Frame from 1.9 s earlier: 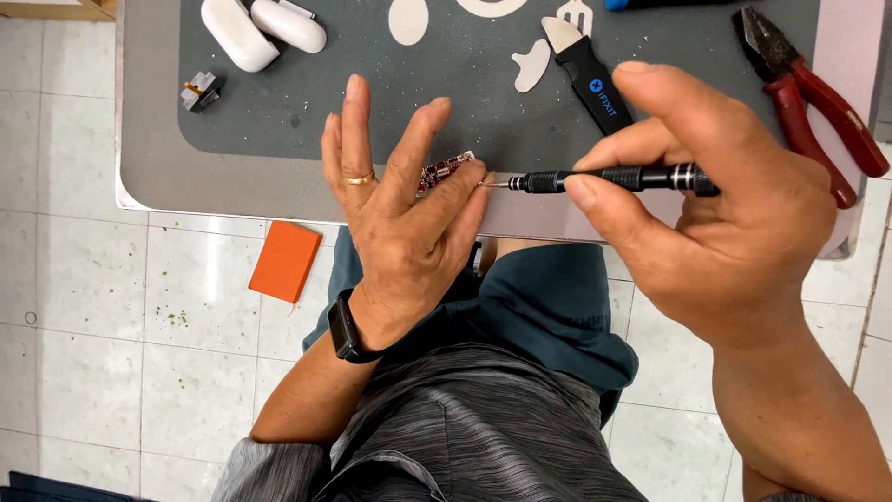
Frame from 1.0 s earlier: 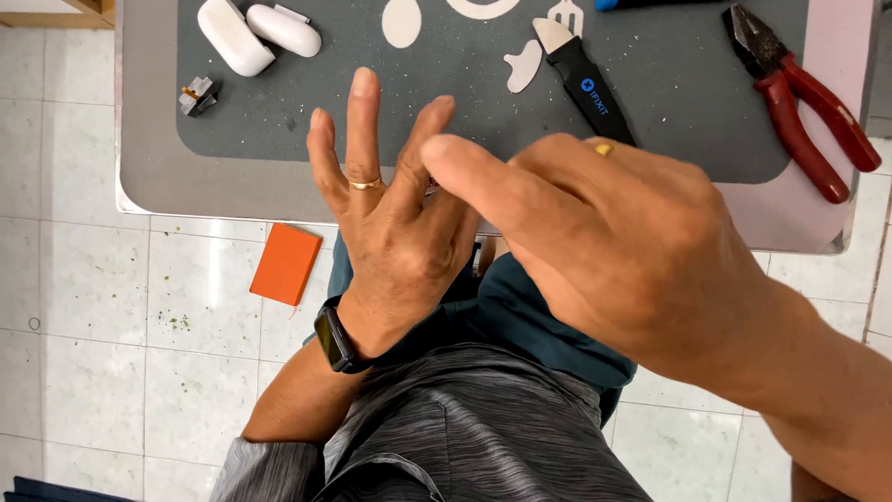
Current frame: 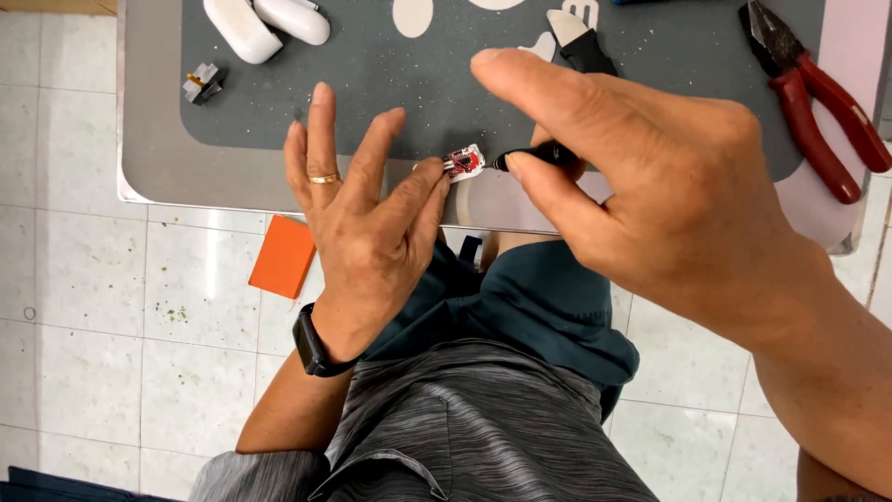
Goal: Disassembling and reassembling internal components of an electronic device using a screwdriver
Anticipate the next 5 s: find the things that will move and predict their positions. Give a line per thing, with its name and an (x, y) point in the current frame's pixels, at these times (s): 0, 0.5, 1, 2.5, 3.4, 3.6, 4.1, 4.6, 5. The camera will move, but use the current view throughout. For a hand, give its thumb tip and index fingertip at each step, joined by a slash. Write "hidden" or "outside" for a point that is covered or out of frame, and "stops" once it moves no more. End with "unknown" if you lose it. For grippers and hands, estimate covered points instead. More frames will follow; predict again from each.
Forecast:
black precision screwdriver: (537, 156) (529, 152) (530, 154) (514, 148) (502, 150) (499, 150) (492, 149) stops
white case insert with red circuit board: (457, 165) (456, 164) (457, 163) (452, 167) (449, 168) (449, 170) (442, 173) stops
left hand: (446, 169)/(441, 171) (445, 169)/(442, 170) (445, 169)/(442, 171) (443, 169)/(438, 170) (440, 169)/(438, 172) (436, 173)/(436, 170) (389, 213)/(432, 170) (418, 213)/(430, 176) (443, 176)/(437, 166)
right hand: (528, 130)/(494, 79) (529, 127)/(487, 76) (526, 126)/(482, 80) (471, 139)/(455, 86) (460, 145)/(438, 79) (453, 139)/(428, 90) (467, 144)/(403, 89) (494, 130)/(400, 70) (472, 144)/(390, 112)

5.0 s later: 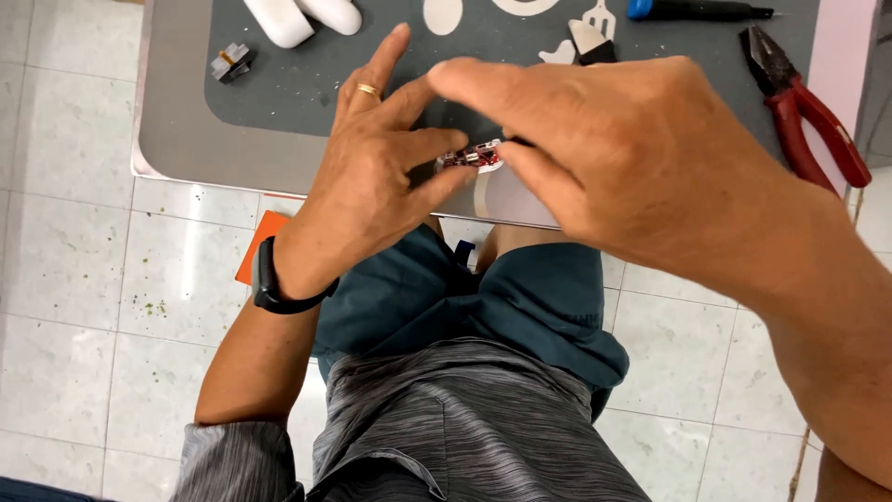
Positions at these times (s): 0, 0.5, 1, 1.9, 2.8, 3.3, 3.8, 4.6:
left hand: (474, 164)/(467, 154) (475, 159)/(465, 170) (473, 164)/(470, 166) (474, 161)/(474, 154) (488, 159)/(481, 144) (489, 159)/(483, 162) (499, 162)/(477, 166) (494, 155)/(467, 163)
right hand: (518, 128)/(449, 90) (526, 123)/(476, 81) (524, 121)/(468, 64) (515, 118)/(458, 45) (515, 132)/(499, 67) (529, 118)/(505, 86) (507, 108)/(542, 105) (529, 108)/(563, 123)

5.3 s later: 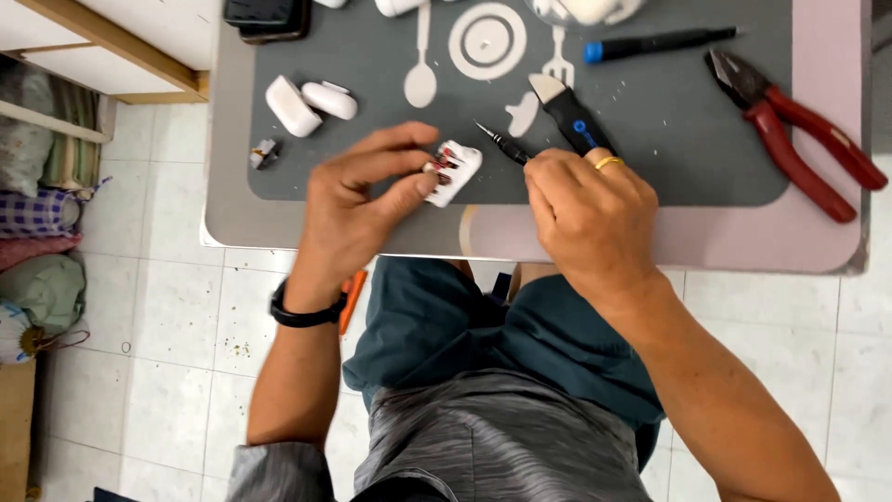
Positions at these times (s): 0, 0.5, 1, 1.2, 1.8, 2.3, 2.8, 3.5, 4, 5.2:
black precision screwdriver: (519, 153) (514, 136) stops
white case insert with red circuit board: (452, 172) (468, 172) (475, 179) (479, 179) (503, 156) (511, 148) (509, 142) (505, 148) (490, 148) (494, 153)
left hand: (432, 178)/(436, 165) (450, 184)/(449, 163) (458, 195)/(459, 170) (458, 198)/(457, 166) (417, 170)/(432, 152) (394, 187)/(407, 197) unknown
right hand: (566, 156)/(550, 193) (474, 191)/(474, 172) (480, 204)/(482, 179) (481, 199)/(486, 175) (505, 174)/(504, 164) (513, 168)/(514, 161) (507, 162)/(507, 147) (508, 168)/(505, 153) (493, 163)/(491, 151) (508, 159)/(496, 172)

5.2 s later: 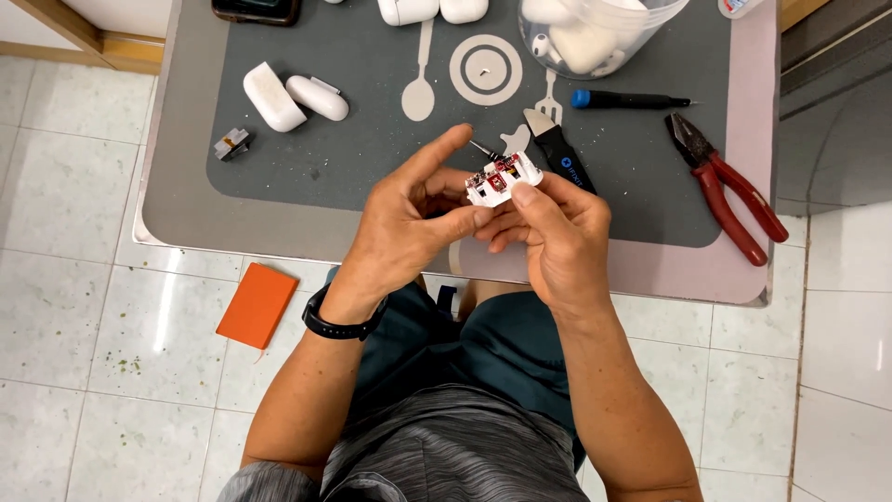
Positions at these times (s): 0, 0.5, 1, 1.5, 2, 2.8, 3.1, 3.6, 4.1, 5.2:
white case insert with red circuit board: (503, 180) (489, 187) (158, 85) (195, 83) stops
wide white earbud charging case: outside outside outside outside outside outside outside outside (397, 49) (456, 204)
left hand: (486, 215)/(467, 128) (462, 221)/(431, 139) (171, 125)/(53, 48) (139, 136)/(90, 91) (229, 148)/(220, 139) (347, 74)/(350, 62) (406, 33)/outside outside (380, 79)/(387, 10) (436, 218)/(433, 172)
right hand: (516, 187)/(498, 197) (504, 194)/(491, 180) (505, 200)/(494, 179) (500, 205)/(489, 184) (498, 205)/(488, 184) (497, 211)/(486, 189) (502, 211)/(488, 189) (505, 213)/(491, 190) (502, 201)/(497, 163) (451, 232)/(458, 209)

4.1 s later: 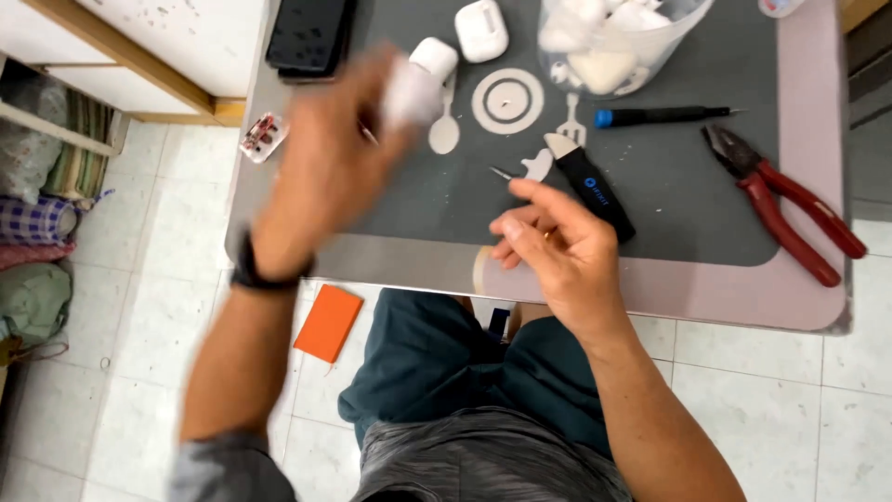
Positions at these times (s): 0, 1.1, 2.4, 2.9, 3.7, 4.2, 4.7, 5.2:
black iFixit pry knife: (592, 187) (592, 187) (592, 187) (592, 187) (592, 187) (592, 187) (583, 177) (458, 282)
wide white earbud charging case: (410, 95) (470, 229) (470, 226) (404, 205) (409, 216) (402, 223) (391, 224) (387, 220)
left hand: (398, 121)/(400, 63) (446, 244)/(442, 201) (458, 250)/(441, 182) (396, 203)/(365, 163) (397, 195)/(399, 168) (368, 178)/(394, 168) (357, 182)/(392, 182) (348, 178)/(390, 182)
right hand: (510, 225)/(508, 189) (471, 256)/(479, 233) (467, 255)/(474, 235) (555, 210)/(557, 195) (406, 237)/(428, 178) (533, 204)/(541, 178) (589, 202)/(599, 155) (470, 301)/(471, 279)

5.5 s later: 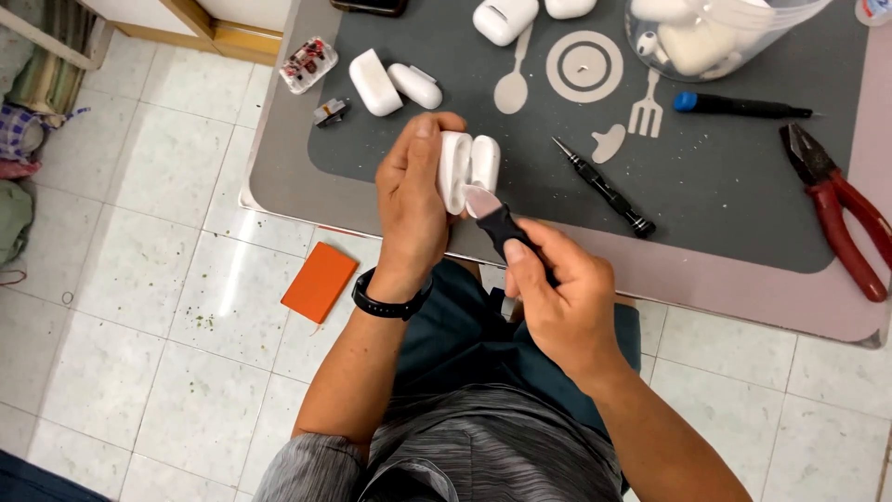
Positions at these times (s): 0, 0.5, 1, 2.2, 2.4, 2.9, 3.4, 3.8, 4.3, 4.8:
black iFixit pry knife: (510, 237) (516, 231) (523, 234) (555, 247) (552, 204) (533, 183) (609, 194) (682, 157) (678, 140) (678, 140)
wide white earbud charging case: (457, 173) (466, 176) (478, 180) (516, 186) (520, 176) (528, 158) (474, 159) (443, 155) stops
white case lid with inner battery assembly: hidden hidden hidden hidden hidden hidden (504, 161) (504, 161) (518, 163) (521, 189)
left hand: (427, 124)/(465, 126) (428, 133)/(462, 132) (444, 135)/(477, 133) (529, 144)/(536, 150) (534, 136)/(532, 142) (533, 128)/(521, 128) (475, 107)/(480, 116) (431, 116)/(435, 109) (521, 186)/(513, 124) (503, 164)/(503, 134)
right hand: (515, 242)/(506, 226) (519, 240)/(509, 223) (520, 244)/(509, 225) (524, 214)/(519, 241) (531, 201)/(538, 241) (526, 195)/(541, 212) (584, 189)/(593, 207) (658, 155)/(689, 184) (680, 170)/(689, 153) (531, 197)/(528, 165)

